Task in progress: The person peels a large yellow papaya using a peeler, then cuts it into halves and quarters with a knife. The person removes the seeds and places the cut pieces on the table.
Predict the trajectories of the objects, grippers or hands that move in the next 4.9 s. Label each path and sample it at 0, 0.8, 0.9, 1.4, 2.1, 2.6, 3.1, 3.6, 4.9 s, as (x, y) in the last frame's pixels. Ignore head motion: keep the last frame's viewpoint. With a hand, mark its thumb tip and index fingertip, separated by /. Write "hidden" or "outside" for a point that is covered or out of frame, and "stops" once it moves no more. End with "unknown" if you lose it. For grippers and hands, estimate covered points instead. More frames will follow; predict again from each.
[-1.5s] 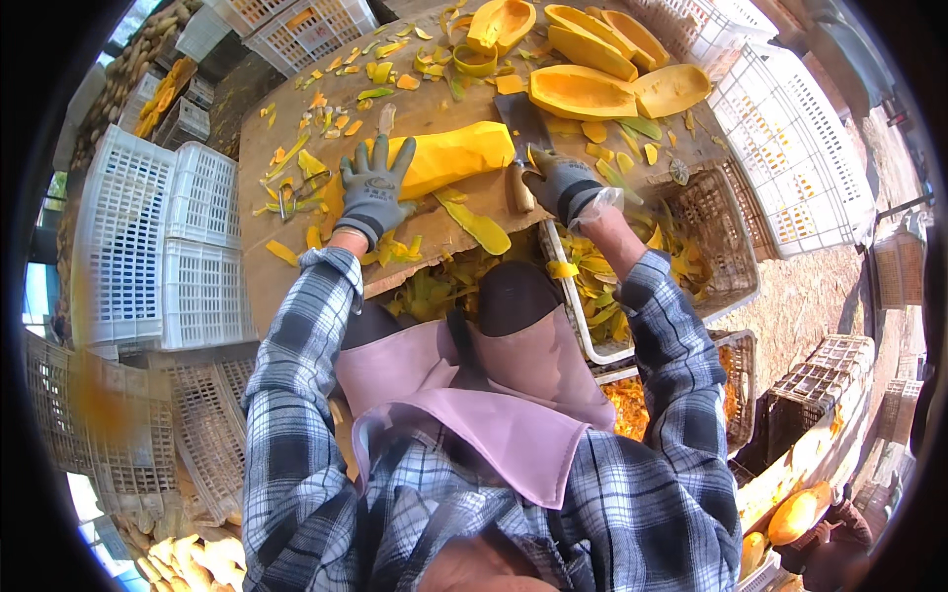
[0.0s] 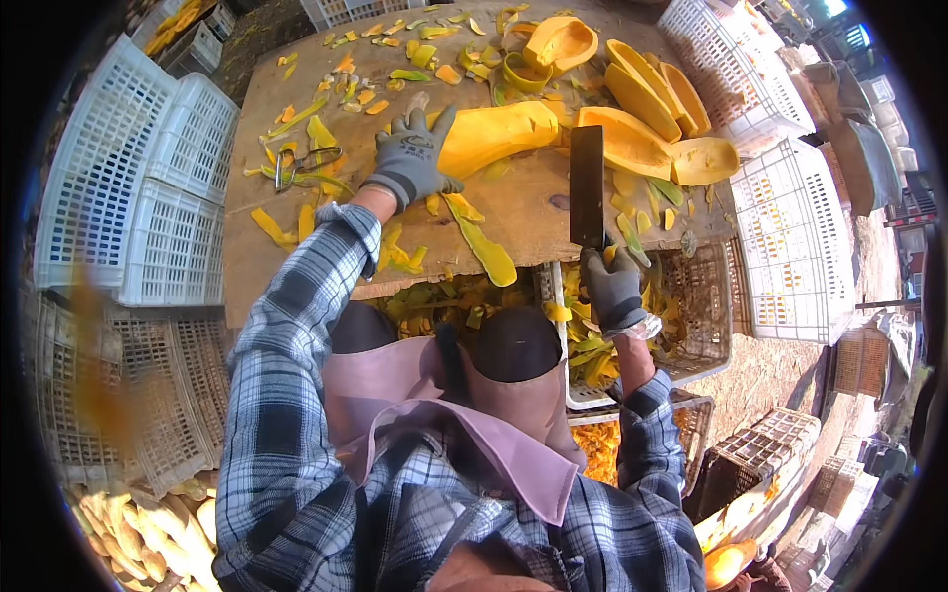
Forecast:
large peeled yellow papaya: (471, 139) (439, 144) (438, 137) (416, 138) stops
cleaver with wooden handle: (587, 192) (515, 159) (522, 169) (642, 255) (634, 243) (605, 151) (528, 180) (499, 183) (584, 186)
peeled papaya end chunk: hidden (526, 135) (526, 135) (546, 131) (527, 171) (512, 183) stops
left hand: (457, 183)/(446, 108) (446, 176)/(441, 106) (439, 174)/(437, 104) (540, 161)/(543, 104) (530, 201)/(515, 139) (484, 217)/(461, 181) (466, 227)/(456, 210) (470, 227)/(457, 199) (514, 214)/(484, 148)
right hand: (583, 249)/(581, 247) (511, 194)/(515, 198) (525, 194)/(529, 206) (632, 283)/(625, 286) (614, 282)/(615, 273) (620, 229)/(614, 209) (530, 221)/(540, 223) (510, 237)/(515, 234) (580, 246)/(581, 236)

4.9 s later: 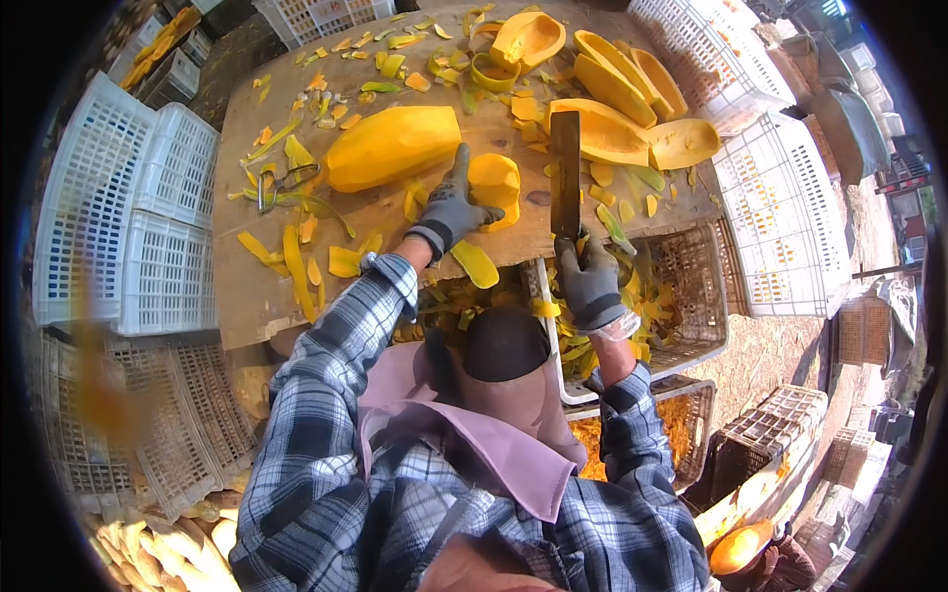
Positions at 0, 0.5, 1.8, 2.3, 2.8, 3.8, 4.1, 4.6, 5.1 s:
large peeled yellow papaya: (391, 147) (391, 147) (391, 147) (391, 147) (391, 147) (391, 147) (394, 148) (412, 158) (478, 165)
cleaver with wooden handle: (564, 181) (518, 194) (559, 211) (559, 211) (559, 211) (573, 209) (564, 199) (564, 199) (564, 207)
peeled papaya end chunk: (493, 191) (505, 191) (485, 200) (535, 219) (849, 242) hidden hidden hidden hidden
left hand: (496, 215)/(462, 151) (463, 260)/(422, 214) (475, 242)/(455, 185) (530, 250)/(521, 182) (711, 249)/(727, 185) (303, 186)/(293, 174) (322, 164)/(343, 161) (383, 155)/(359, 113) (476, 191)/(471, 113)
right hand: (562, 242)/(564, 231) (502, 228)/(524, 234) (509, 232)/(523, 154) (533, 237)/(529, 204) (840, 250)/(834, 228) (579, 244)/(599, 215) (482, 130)/(490, 122) (478, 181)/(488, 165) (581, 245)/(603, 226)

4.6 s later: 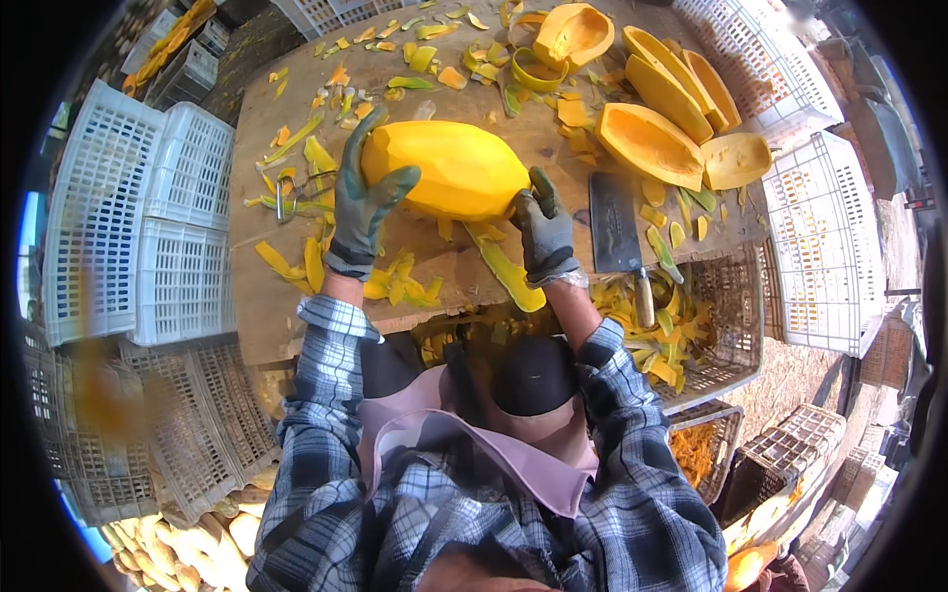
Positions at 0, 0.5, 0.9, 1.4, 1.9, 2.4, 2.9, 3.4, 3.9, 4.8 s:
large peeled yellow papaya: (447, 169) (526, 188) (532, 192) stops
cleaver with wooden handle: (616, 229) (613, 227) (638, 219) (696, 317) (646, 389) (644, 418) (668, 405) (691, 392) outside hidden
left hand: (415, 168)/(385, 117) (523, 217)/(518, 124) (493, 194)/(461, 146) (624, 440)/(636, 379) outside/(639, 588) outside (653, 591)/(675, 567) (667, 567)/(657, 547) (491, 467)/(509, 466) (485, 462)/(502, 459)
right hand: (520, 192)/(530, 172) (626, 263)/(649, 243) (626, 268)/(623, 255) (653, 326)/(650, 310) (614, 390)/(616, 386) (629, 403)/(624, 402) (638, 407)/(635, 401) (652, 391)/(653, 378) (447, 472)/(403, 445) (635, 426)/(641, 389)

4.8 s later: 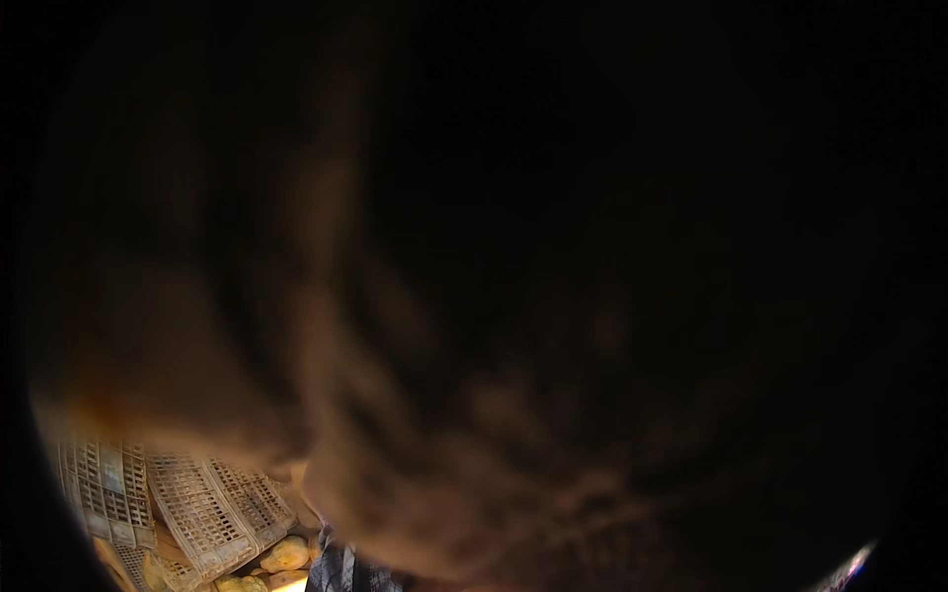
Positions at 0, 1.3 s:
left hand: (430, 346)/(447, 347) (411, 266)/(404, 240)
right hand: (506, 235)/(492, 212) (543, 230)/(540, 223)

